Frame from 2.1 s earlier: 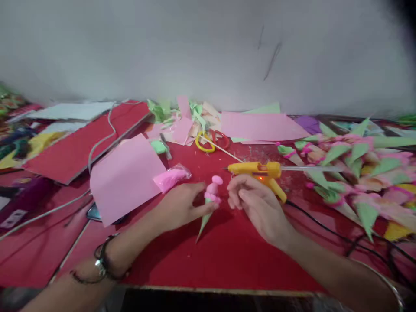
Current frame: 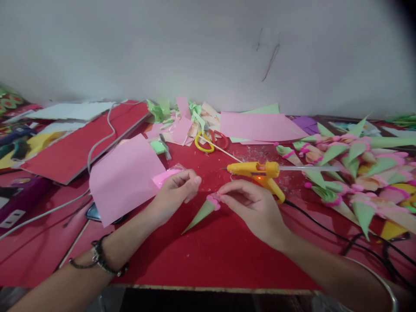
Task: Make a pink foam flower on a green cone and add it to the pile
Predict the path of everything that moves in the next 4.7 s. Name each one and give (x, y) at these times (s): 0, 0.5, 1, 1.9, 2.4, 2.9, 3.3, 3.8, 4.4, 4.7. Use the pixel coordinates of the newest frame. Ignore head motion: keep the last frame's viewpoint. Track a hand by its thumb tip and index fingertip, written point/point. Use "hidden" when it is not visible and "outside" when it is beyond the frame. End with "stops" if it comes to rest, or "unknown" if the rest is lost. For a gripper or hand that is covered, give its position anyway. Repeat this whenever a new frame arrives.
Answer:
green cone with pink foam flower: (205, 210) (205, 210) (205, 210) (205, 210) (205, 210) (210, 207) (208, 201) (211, 208) stops
left hand: (200, 176)/(192, 194) (201, 177)/(205, 180) (204, 180)/(197, 190) (198, 173)/(206, 182) (203, 183)/(209, 180) (216, 214)/(212, 203) (216, 199)/(220, 193) (216, 204)/(220, 198) (215, 208)/(220, 201) (216, 208)/(220, 201)
right hand: (221, 196)/(220, 195) (222, 196)/(224, 196) (221, 198)/(212, 194) (224, 195)/(215, 193) (225, 201)/(225, 205) (226, 192)/(221, 192) (225, 202)/(228, 200) (224, 200)/(224, 195) (222, 199)/(225, 197) (223, 196)/(225, 194)

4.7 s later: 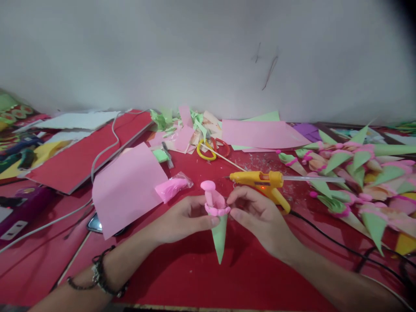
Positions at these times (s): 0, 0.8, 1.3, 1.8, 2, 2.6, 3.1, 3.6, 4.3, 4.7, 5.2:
green cone with pink foam flower: (218, 220) (215, 218) (210, 213) (197, 201) (197, 202) (203, 209) (211, 214) (210, 221) (207, 214) (198, 188) (198, 188)
small plastic bag of pink foam clay: (172, 187) (172, 187) (172, 187) (172, 187) (172, 187) (172, 187) (172, 187) (172, 187) (172, 187) (172, 187) (185, 184)
left hand: (221, 220)/(225, 212) (220, 227)/(224, 219) (214, 222)/(222, 198) (204, 205)/(211, 177) (209, 202)/(212, 180) (215, 208)/(219, 193) (226, 217)/(225, 211) (228, 229)/(218, 219) (214, 223)/(213, 219) (209, 200)/(203, 191) (196, 188)/(186, 175)
right hand: (228, 208)/(230, 205) (221, 210)/(214, 209) (220, 208)/(227, 209) (222, 206)/(226, 208) (226, 201)/(223, 212) (225, 204)/(224, 204) (223, 207)/(222, 206) (218, 215)/(221, 214) (222, 217)/(222, 219) (231, 204)/(231, 214) (231, 207)/(231, 215)

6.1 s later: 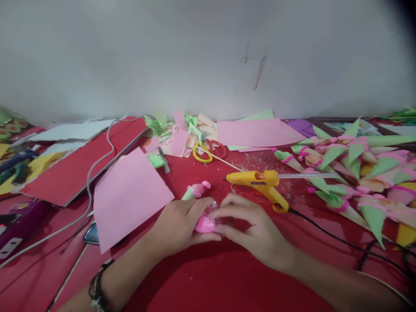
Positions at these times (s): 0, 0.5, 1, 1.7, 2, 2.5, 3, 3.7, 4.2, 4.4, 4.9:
green cone with pink foam flower: (192, 193) (192, 193) (192, 193) (192, 193) (192, 193) (192, 193) (192, 193) (192, 193) (203, 199) (204, 199) (204, 189)
small plastic bag of pink foam clay: (207, 221) (207, 221) (206, 222) (208, 226) (204, 221) (198, 210) (202, 218) (178, 182) (171, 186) stops
left hand: (223, 240)/(212, 207) (222, 239)/(213, 205) (221, 238)/(212, 205) (222, 241)/(215, 211) (219, 236)/(213, 203) (208, 220)/(204, 190) (217, 233)/(211, 201) (181, 186)/(177, 167) (204, 210)/(198, 203) (208, 208)/(201, 203) (203, 199)/(199, 200)
right hand: (216, 228)/(209, 221) (219, 221)/(218, 224) (214, 227)/(210, 223) (215, 231)/(212, 236) (217, 222)/(216, 226) (223, 207)/(220, 211) (223, 206)/(221, 214) (220, 211)/(217, 214) (220, 209)/(220, 209) (223, 203)/(219, 199) (228, 198)/(225, 195)

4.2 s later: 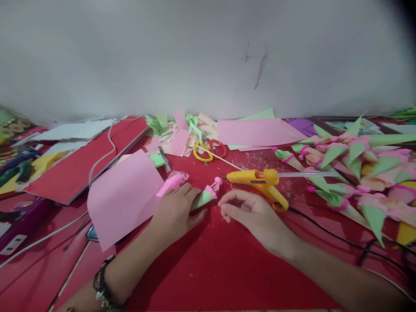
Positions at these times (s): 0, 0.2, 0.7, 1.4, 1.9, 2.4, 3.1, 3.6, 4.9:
green cone with pink foam flower: (203, 198) (205, 197) (204, 187) (222, 203) (221, 203) (213, 195) (200, 189) (190, 188) outside
left hand: (204, 209)/(199, 202) (209, 206)/(201, 202) (204, 197)/(200, 198) (218, 216)/(226, 222) (218, 217)/(222, 229) (204, 201)/(207, 226) (193, 189)/(187, 213) (183, 191)/(171, 220) (209, 232)/(201, 233)
right hand: (220, 207)/(220, 207) (223, 201)/(219, 197) (228, 196)/(225, 193) (231, 201)/(227, 200) (232, 198)/(241, 197) (239, 193)/(242, 191) (247, 194)/(249, 217) (220, 221)/(220, 219) (405, 175)/(383, 183)

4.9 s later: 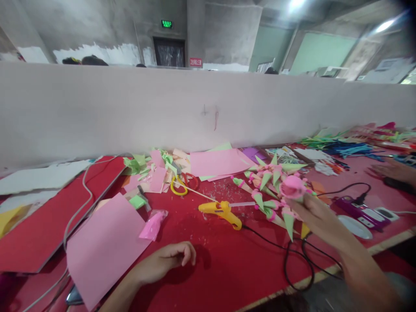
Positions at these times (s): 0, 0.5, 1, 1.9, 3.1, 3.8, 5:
green cone with pink foam flower: (294, 191) (292, 185) (291, 181) hidden hidden hidden hidden
pink paper sheet: (107, 247) (107, 247) (107, 247) (107, 247) (81, 214) (207, 286) (201, 256)
left hand: (188, 262)/(182, 265) (186, 263)/(183, 264) (182, 264)/(186, 261) (190, 267)/(190, 267) (36, 235)/(53, 213) outside (168, 273)/(172, 263)

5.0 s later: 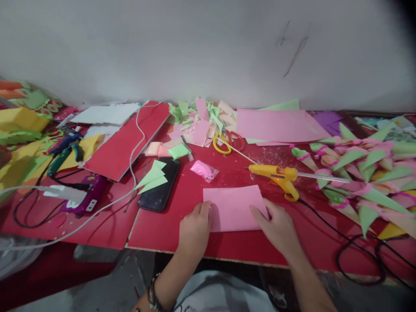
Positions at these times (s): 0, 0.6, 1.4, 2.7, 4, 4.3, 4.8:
left hand: (206, 212)/(208, 206) (203, 211)/(205, 201) (199, 209)/(205, 195) (237, 255)/(250, 232) (199, 265)/(211, 236) (199, 254)/(212, 240) (172, 174)/(156, 152)
right hand: (251, 206)/(255, 212) (252, 204)/(257, 212) (254, 202)/(257, 212) (257, 202)/(256, 197) (246, 247)/(235, 234) (269, 245)/(256, 231) (273, 245)/(255, 231)

